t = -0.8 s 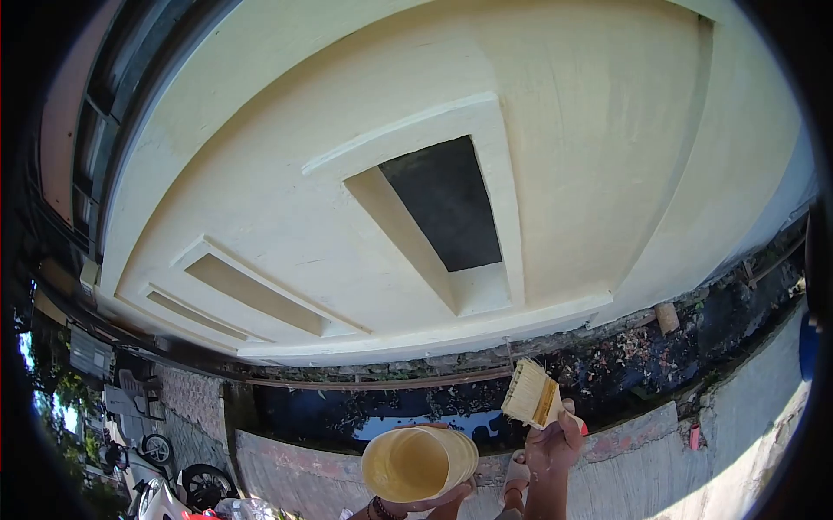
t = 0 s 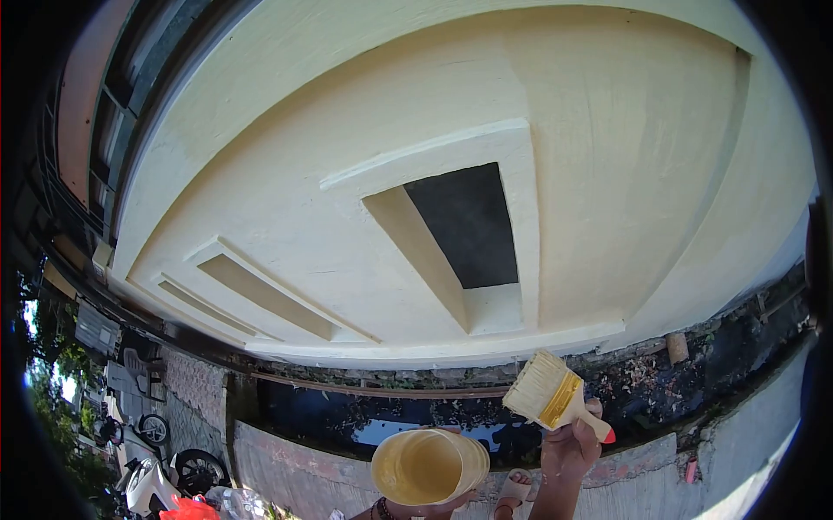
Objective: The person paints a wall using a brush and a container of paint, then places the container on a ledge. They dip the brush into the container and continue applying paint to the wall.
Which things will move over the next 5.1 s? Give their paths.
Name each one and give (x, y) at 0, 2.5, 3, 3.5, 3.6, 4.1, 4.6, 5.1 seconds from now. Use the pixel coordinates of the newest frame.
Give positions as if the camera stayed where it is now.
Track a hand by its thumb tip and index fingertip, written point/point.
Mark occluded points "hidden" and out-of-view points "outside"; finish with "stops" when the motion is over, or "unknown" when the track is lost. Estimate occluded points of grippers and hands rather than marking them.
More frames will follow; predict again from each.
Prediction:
wooden paintbrush with red tip: (568, 404) (502, 128) (400, 154) (538, 116) (577, 117) (326, 173) (293, 221) (560, 140)
pale yellow plastic paint container: (428, 467) hidden hidden (329, 462) (324, 464) (318, 464) stops
right hand: (580, 420)/(590, 403) (478, 125)/(469, 87) (378, 162)/(375, 124) (511, 121)/(537, 98) (539, 124)/(556, 107) (329, 190)/(311, 175) (304, 238)/(273, 224) (540, 151)/(551, 142)

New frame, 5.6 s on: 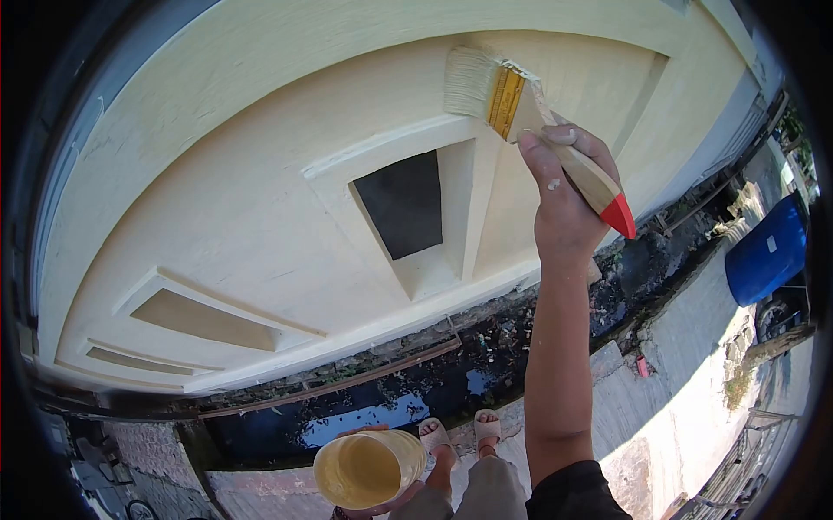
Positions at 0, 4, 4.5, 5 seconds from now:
wooden paintbrush with red tip: (540, 130) (310, 207) (515, 157) (374, 171)
pale yellow plastic paint container: (367, 469) hidden hidden (344, 493)
right hand: (521, 145)/(544, 134) (303, 221)/(283, 209) (494, 161)/(506, 159) (358, 193)/(379, 179)

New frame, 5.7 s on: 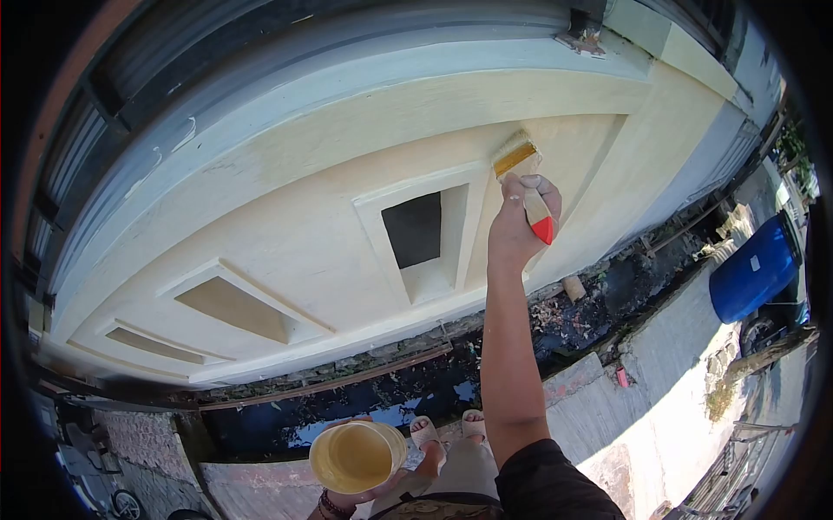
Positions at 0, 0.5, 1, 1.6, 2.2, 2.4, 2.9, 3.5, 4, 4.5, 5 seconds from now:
wooden paintbrush with red tip: (526, 182) (461, 193) (437, 197) (514, 155) (495, 152) (454, 164) (350, 221) (363, 243) (392, 227) (320, 239) (439, 255)
pale yellow plastic paint container: (357, 456) (353, 470) (328, 489) (300, 489) (268, 483) (275, 478) (263, 481) (251, 489) (258, 503) (295, 506) (368, 441)
left hand: (401, 473)/(362, 423) (406, 493)/(367, 438) (387, 515)/(340, 461) (357, 511)/(309, 460) (321, 506)/(273, 455) (328, 503)/(296, 460) (318, 509)/(284, 462) (309, 512)/(260, 463) outside/(264, 470) (359, 508)/(291, 463) (413, 441)/(367, 408)
right hand: (507, 186)/(516, 180) (450, 190)/(460, 188) (419, 188)/(431, 190) (509, 145)/(519, 143) (486, 141)/(494, 145) (450, 156)/(455, 159) (340, 208)/(351, 210) (351, 256)/(352, 247) (375, 235)/(376, 224) (318, 254)/(308, 246) (440, 269)/(458, 267)

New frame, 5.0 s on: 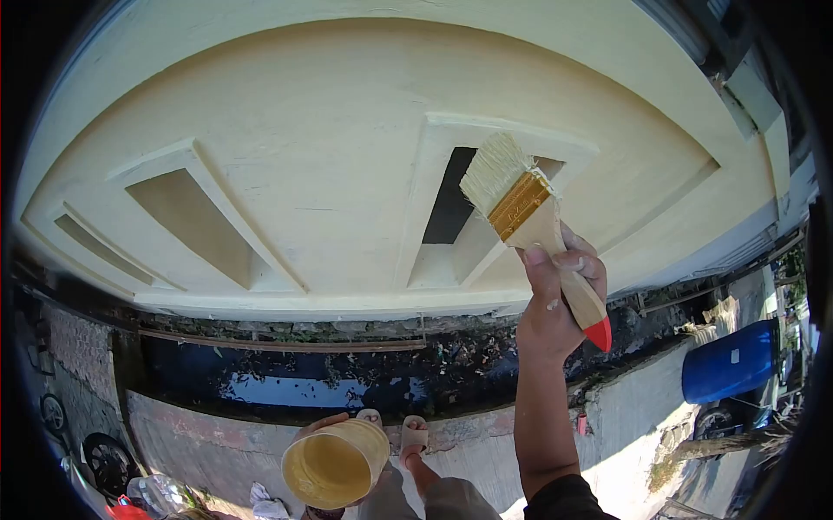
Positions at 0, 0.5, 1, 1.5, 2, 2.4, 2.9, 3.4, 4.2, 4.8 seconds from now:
wooden paintbrush with red tip: (538, 234) (468, 115) (539, 156) (643, 159) (698, 225) (671, 229) (664, 180) (684, 237) (399, 168) (498, 150)
pale yellow plastic paint container: (335, 464) (359, 445) (364, 446) (376, 437) (391, 439) (403, 440) (411, 437) (432, 439) (343, 460) (309, 454)
left hand: (397, 476)/(341, 417) (393, 457)/(365, 416) (398, 455)/(378, 419) (408, 449)/(396, 413) (423, 453)/(412, 417) (433, 455)/(422, 419) (443, 452)/(429, 414) (458, 455)/(433, 404) (373, 477)/(355, 436) (341, 486)/(322, 423)
right hand: (531, 256)/(561, 260) (469, 132)/(509, 111) (555, 173)/(584, 177) (651, 167)/(663, 174) (703, 229)/(708, 236) (672, 239)/(683, 241) (677, 198)/(687, 192) (693, 250)/(698, 251) (376, 202)/(379, 197) (465, 173)/(472, 157)

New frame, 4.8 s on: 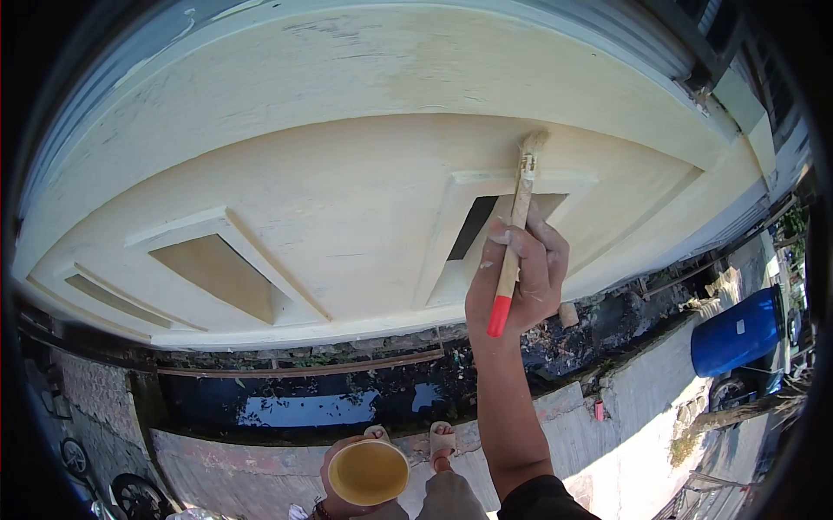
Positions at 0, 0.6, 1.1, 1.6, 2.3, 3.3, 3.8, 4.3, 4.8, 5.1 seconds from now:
wooden paintbrush with red tip: (521, 214) (528, 222) (559, 226) (660, 211) (636, 174) (564, 163) (452, 329) (555, 458) (628, 477) (652, 459)
pale yellow plastic paint container: (368, 472) (355, 500) (358, 503) outside outside (269, 511) (258, 518) outside outside outside
left hand: (400, 495)/(375, 443) outside/(356, 475) outside/(359, 476) outside/(387, 509) outside outside/(292, 504) outside/(272, 506) outside outside outside
right hand: (493, 232)/(502, 226) (527, 223)/(541, 212) (549, 223)/(567, 217) (657, 200)/(665, 205) (630, 159)/(650, 171) (538, 150)/(569, 168) (452, 314)/(459, 307) (575, 464)/(572, 456) (649, 477)/(643, 468) (666, 460)/(664, 452)

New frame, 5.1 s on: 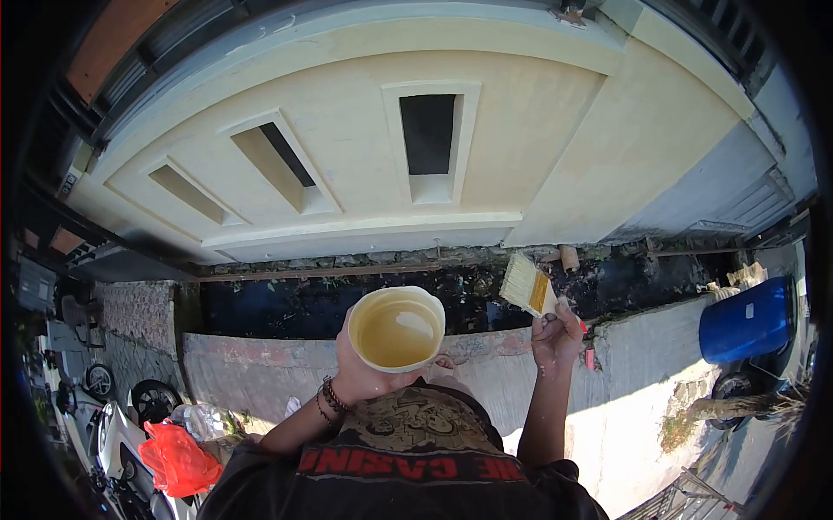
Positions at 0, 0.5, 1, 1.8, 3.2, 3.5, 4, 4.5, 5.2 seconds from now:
wooden paintbrush with red tip: (544, 298) (539, 329) (505, 403) outside outside outside outside outside outside
pale yellow plastic paint container: (396, 329) (391, 389) (307, 450) (307, 493) (290, 494) (280, 497) (273, 501) (261, 506) (247, 497)
left hand: (422, 371)/(391, 304) (421, 431)/(388, 368) (334, 482)/(299, 435) (326, 510)/(279, 478) (310, 508)/(259, 478) (300, 507)/(247, 484) (296, 505)/(238, 490) (280, 511)/(229, 488) (273, 508)/(212, 480)
right hand: (562, 305)/(560, 296) (559, 336)/(556, 329) (529, 418)/(520, 406) outside outside outside outside outside outside

